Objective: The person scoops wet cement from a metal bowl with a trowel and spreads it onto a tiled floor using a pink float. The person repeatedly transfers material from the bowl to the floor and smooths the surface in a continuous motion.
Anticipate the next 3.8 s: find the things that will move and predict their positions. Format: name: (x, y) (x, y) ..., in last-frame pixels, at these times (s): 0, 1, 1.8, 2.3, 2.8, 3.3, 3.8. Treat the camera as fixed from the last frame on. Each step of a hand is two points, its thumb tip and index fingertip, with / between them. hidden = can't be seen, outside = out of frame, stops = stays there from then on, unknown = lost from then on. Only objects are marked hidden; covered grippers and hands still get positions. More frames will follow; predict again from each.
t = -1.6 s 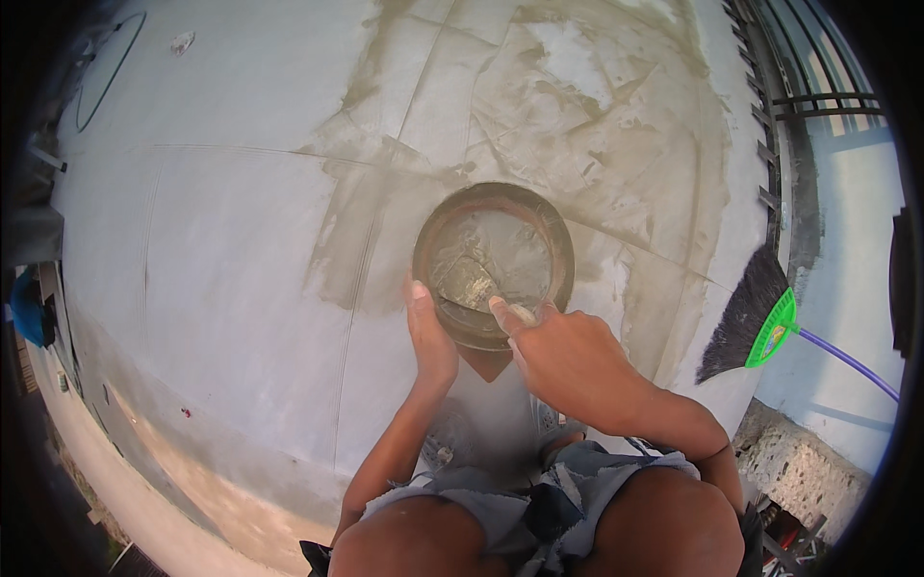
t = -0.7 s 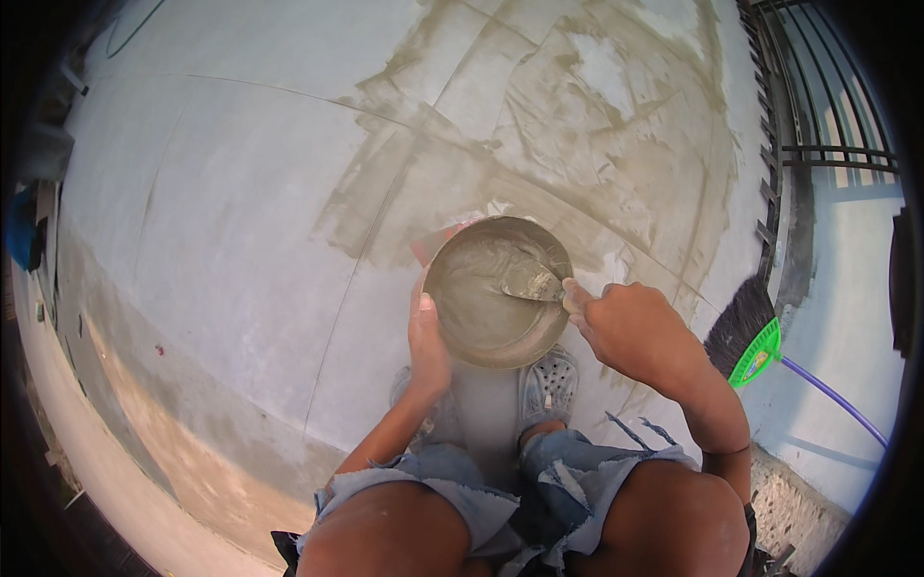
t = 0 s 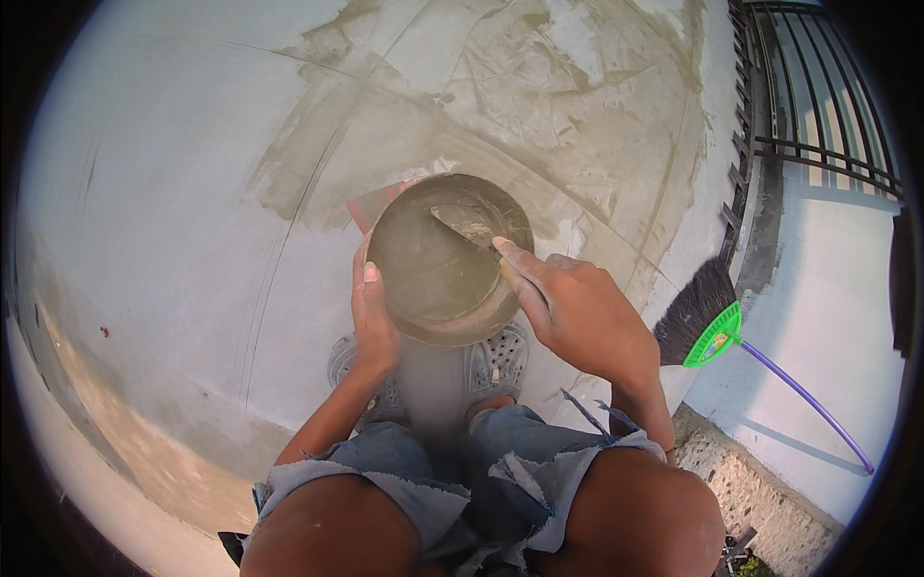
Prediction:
round metal bowl of cement: (449, 260) (467, 271) (471, 278) stops
wooden-handled trowel: (488, 241) (488, 311) (473, 292) (538, 284) (528, 296) stops
left hand: (360, 264)/(374, 231) (376, 259)/(399, 231) (386, 256)/(407, 225) stops
right hand: (520, 286)/(509, 239) (542, 355)/(509, 314) (552, 321)/(501, 294) (608, 326)/(546, 291) (601, 314)/(543, 295) (598, 322)/(547, 305) (599, 324)/(543, 301)

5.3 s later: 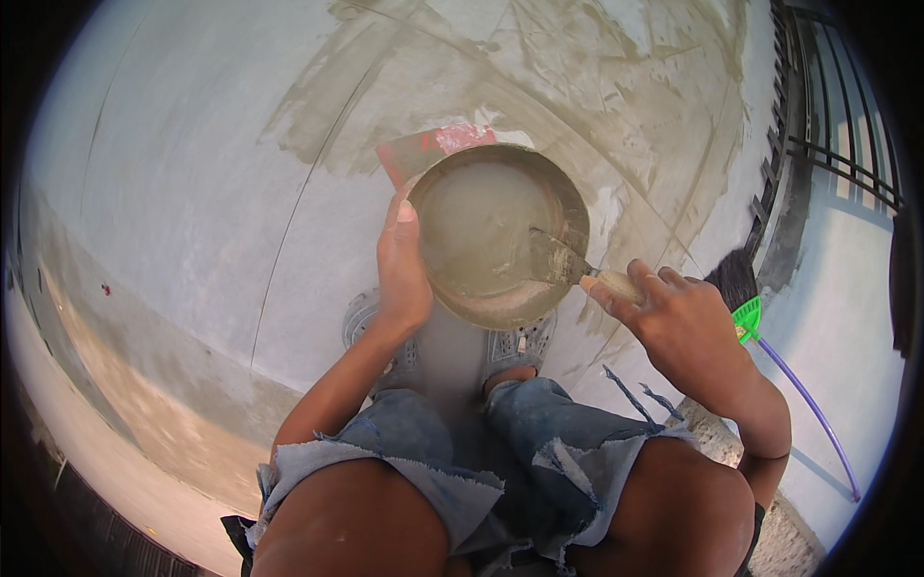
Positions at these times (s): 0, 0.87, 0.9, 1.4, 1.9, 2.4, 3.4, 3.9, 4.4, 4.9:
round metal bowl of cement: (497, 237) (504, 234) (503, 232) (495, 226) (489, 215) (483, 213) (453, 208) (472, 218) hidden hidden
wooden-handled trowel: (583, 271) (539, 258) (545, 261) (552, 260) (539, 251) (540, 242) (499, 200) (479, 214) (522, 216) (505, 211)
left hand: (404, 201)/(430, 174) (411, 211)/(430, 179) (408, 210)/(428, 178) (404, 210)/(421, 178) (394, 221)/(406, 186) (390, 221)/(400, 186) (359, 220)/(379, 189) (376, 220)/(396, 186) unknown
right hand: (646, 321)/(596, 288) (585, 310)/(550, 264) (587, 311)/(554, 267) (590, 317)/(569, 262) (572, 322)/(559, 249) (573, 324)/(562, 243) (542, 280)/(522, 206) (531, 290)/(494, 216) (557, 278)/(545, 222) (542, 267)/(518, 214)

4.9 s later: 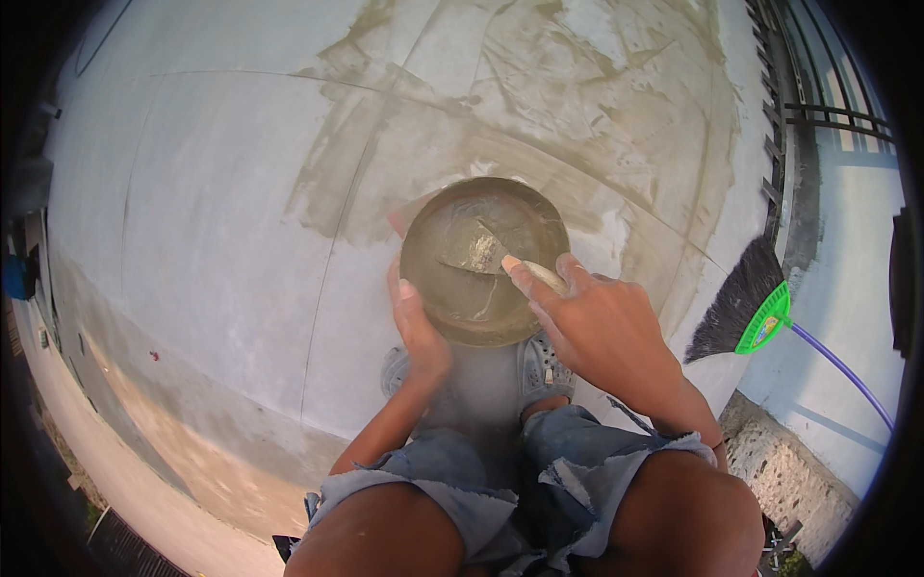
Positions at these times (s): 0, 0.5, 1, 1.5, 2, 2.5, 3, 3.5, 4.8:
round metal bowl of cement: hidden hidden (490, 267) (486, 264) (482, 252) (486, 251) (481, 247) (477, 251) (457, 241)
wooden-handled trowel: (505, 261) (503, 276) (540, 281) (550, 299) (548, 290) (551, 280) (541, 276) (534, 308) (621, 250)
right hand: (547, 306)/(518, 262) (546, 319)/(515, 278) (581, 326)/(559, 281) (580, 340)/(569, 291) (575, 334)/(572, 282) (574, 323)/(577, 272) (569, 312)/(561, 262) (567, 321)/(547, 301) (659, 290)/(641, 250)

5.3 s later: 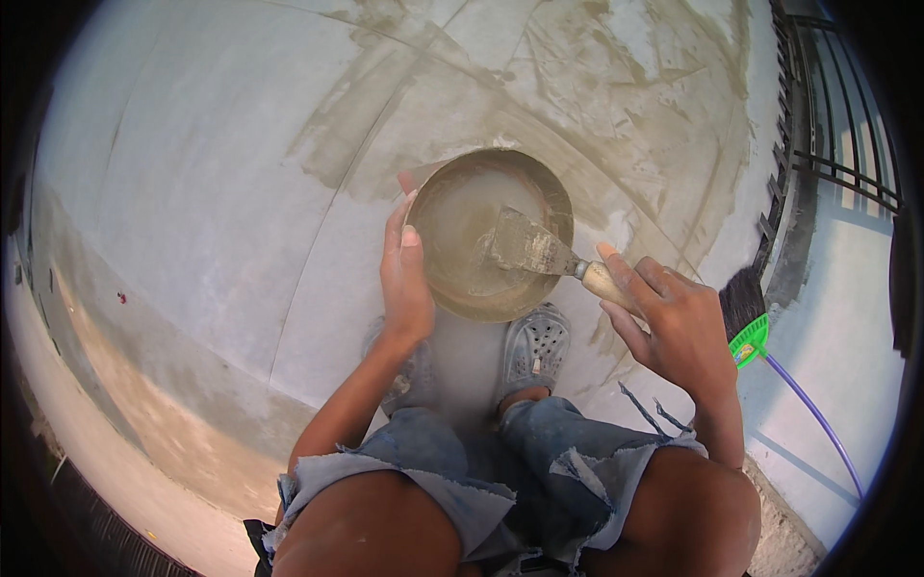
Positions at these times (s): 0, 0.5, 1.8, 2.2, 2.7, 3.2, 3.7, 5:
round metal bowl of cement: (488, 234) (474, 219) (469, 223) (477, 239) (482, 246) (468, 226) (457, 198) (490, 239)
wooden-handled trowel: (575, 265) (577, 286) (588, 257) (581, 254) (584, 298) (556, 311) (548, 288) (555, 266)
left hand: (410, 227)/(414, 193) (386, 214)/(399, 187) (385, 221)/(391, 190) (399, 232)/(407, 198) (392, 228)/(416, 205) (383, 228)/(402, 208) (360, 201)/(383, 182) (413, 232)/(418, 201)
right hand: (615, 310)/(604, 253) (611, 311)/(600, 290) (629, 317)/(621, 257) (620, 308)/(609, 251) (623, 341)/(606, 293) (595, 341)/(575, 300) (590, 322)/(580, 296) (593, 322)/(588, 268)

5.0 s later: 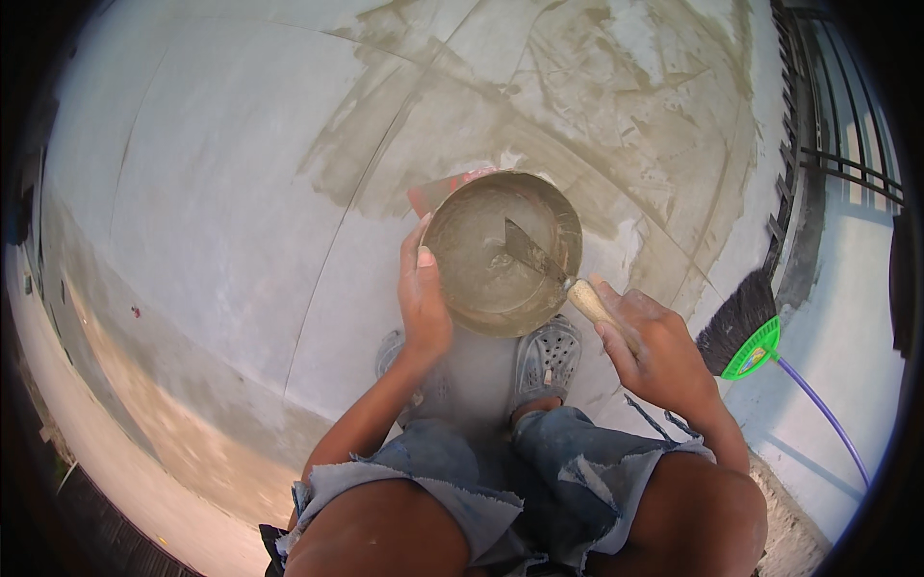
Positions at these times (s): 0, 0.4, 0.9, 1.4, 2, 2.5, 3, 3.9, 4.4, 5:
round metal bowl of cement: (501, 254) (502, 262) (494, 289) (475, 280) (478, 276) (483, 267) (485, 263) (511, 270) (523, 275) (528, 280)
wooden-handled trowel: (564, 280) (556, 296) (532, 321) (539, 274) (499, 298) (527, 317) (521, 288) (550, 301) (554, 288) (558, 295)
left hand: (424, 249)/(429, 217) (419, 258)/(429, 228) (409, 283)/(423, 253) (390, 279)/(410, 249) (391, 276)/(411, 250) (395, 271)/(411, 242) (397, 269)/(409, 241) (432, 272)/(439, 237) (442, 273)/(450, 238) (445, 272)/(454, 240)
right hand: (603, 334)/(597, 281) (605, 347)/(603, 300) (525, 363)/(529, 320) (558, 342)/(556, 316) (517, 363)/(500, 331) (527, 376)/(538, 346) (524, 339)/(521, 318) (550, 317)/(569, 296) (580, 269)/(589, 258) (576, 297)/(589, 271)

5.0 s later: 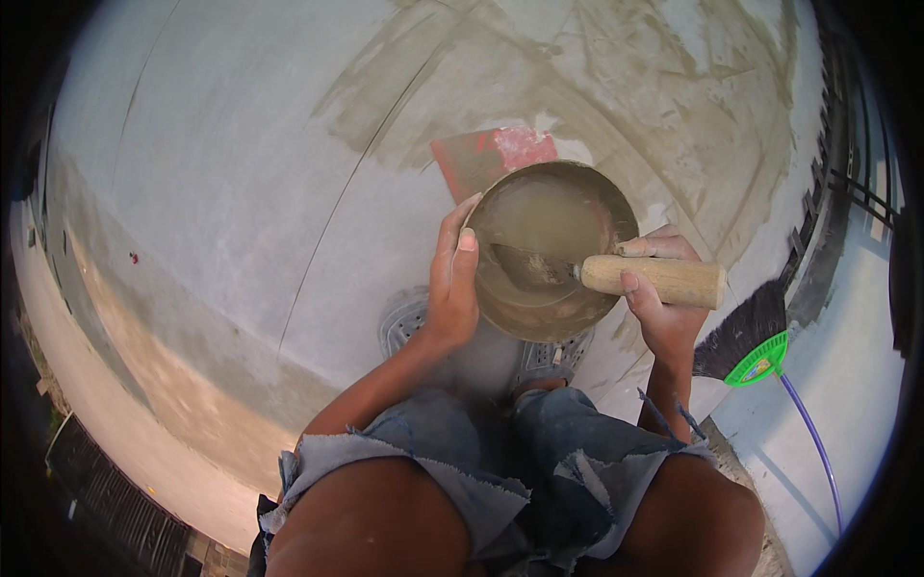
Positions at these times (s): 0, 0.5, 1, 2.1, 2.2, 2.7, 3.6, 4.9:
round metal bowl of cement: (552, 251) (552, 249) hidden (535, 260) (534, 257) (518, 245) (531, 254) (517, 253)
wooden-handled trowel: (585, 271) (581, 273) (600, 264) (604, 273) (608, 270) (614, 249) (613, 255) (589, 271)
right hand: (604, 277)/(620, 250) (599, 279)/(616, 255) (623, 269)/(637, 247) (636, 265)/(650, 250) (644, 261)/(656, 248) (641, 247)/(651, 238) (645, 251)/(656, 242) (629, 258)/(639, 252)

